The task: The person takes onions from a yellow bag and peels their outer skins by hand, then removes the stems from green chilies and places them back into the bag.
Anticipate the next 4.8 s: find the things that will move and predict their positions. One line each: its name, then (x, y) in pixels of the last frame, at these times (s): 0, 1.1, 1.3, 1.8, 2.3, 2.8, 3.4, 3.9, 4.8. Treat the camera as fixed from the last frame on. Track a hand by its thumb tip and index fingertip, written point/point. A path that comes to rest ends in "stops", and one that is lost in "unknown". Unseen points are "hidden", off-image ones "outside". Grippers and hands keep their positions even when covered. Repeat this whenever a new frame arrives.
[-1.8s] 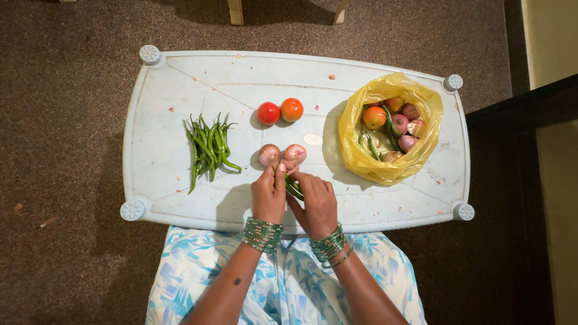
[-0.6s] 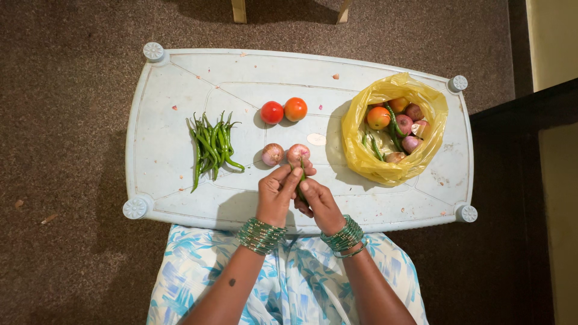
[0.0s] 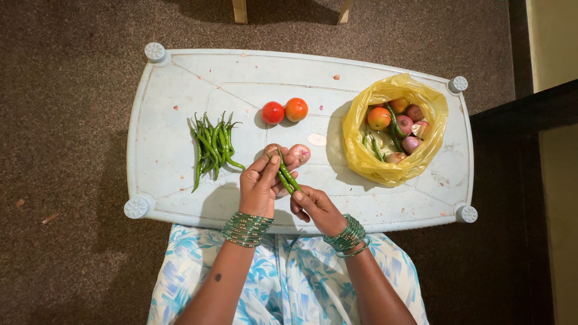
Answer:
small bunch of green chilies: (286, 178) (265, 173) (251, 165) (213, 147) (211, 146) (216, 146) hidden hidden hidden
large pale pink onion: (281, 190) (281, 190) (281, 190) (281, 190) (281, 190) (289, 187) (297, 184) (309, 181) (317, 147)
left hand: (275, 158)/(282, 150) (255, 148)/(265, 140) (241, 142)/(252, 133) (178, 138)/(195, 129) (184, 138)/(197, 132) (193, 138)/(193, 131) (289, 168)/(283, 150) (297, 175)/(288, 152) (301, 176)/(292, 150)
right hand: (298, 192)/(297, 209) (273, 197)/(281, 182) (254, 187)/(266, 177) (214, 149)/(225, 143) (211, 156)/(216, 150) (252, 189)/(254, 174) (286, 200)/(296, 169) (300, 192)/(313, 167) (312, 164)/(320, 131)

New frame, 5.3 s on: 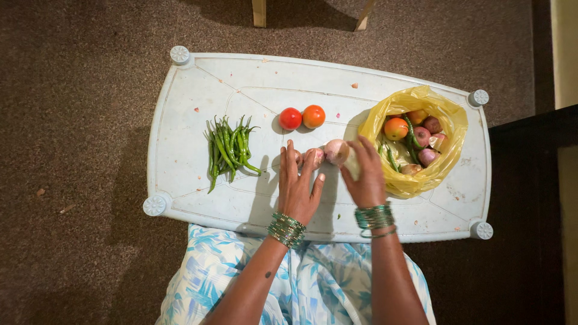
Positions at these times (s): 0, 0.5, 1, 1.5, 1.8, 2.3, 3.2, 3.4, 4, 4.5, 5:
orange-red tomato with a yellow patch: (396, 128) (396, 128) (396, 128) (398, 126) (401, 127) (377, 141) (290, 192) (307, 196) (310, 193) (305, 185) (304, 184)
left hand: (320, 176)/(313, 149) (324, 182)/(321, 157) (390, 158)/(392, 136) (401, 135)/(393, 113) (402, 134)/(392, 116) (382, 153)/(366, 127) (279, 170)/(300, 181) (297, 180)/(312, 191) (310, 184)/(309, 178) (312, 190)/(308, 168) (311, 190)/(307, 168)
right hand: (341, 167)/(350, 142) (421, 157)/(423, 151) (396, 148)/(403, 133) (397, 148)/(409, 128) (398, 141)/(416, 118) (364, 148)/(386, 123) (291, 202)/(288, 175) (313, 192)/(302, 173) (311, 205)/(319, 175) (309, 203)/(316, 174) (307, 204)/(316, 174)

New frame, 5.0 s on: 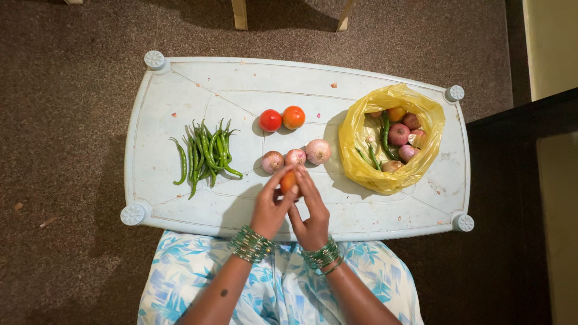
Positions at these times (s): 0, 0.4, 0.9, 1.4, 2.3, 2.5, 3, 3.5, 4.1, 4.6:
orange-red tomato with a yellow patch: (288, 182) (291, 177) (296, 184) (301, 190) (295, 187) (289, 184) (297, 185) stops
left hand: (296, 188)/(291, 166) (298, 188)/(290, 163) (306, 197)/(296, 169) (309, 202)/(299, 177) (303, 194)/(293, 173) (299, 192)/(289, 169) (302, 188)/(297, 169) (310, 197)/(297, 169) (308, 194)/(298, 170) (304, 193)/(297, 170)

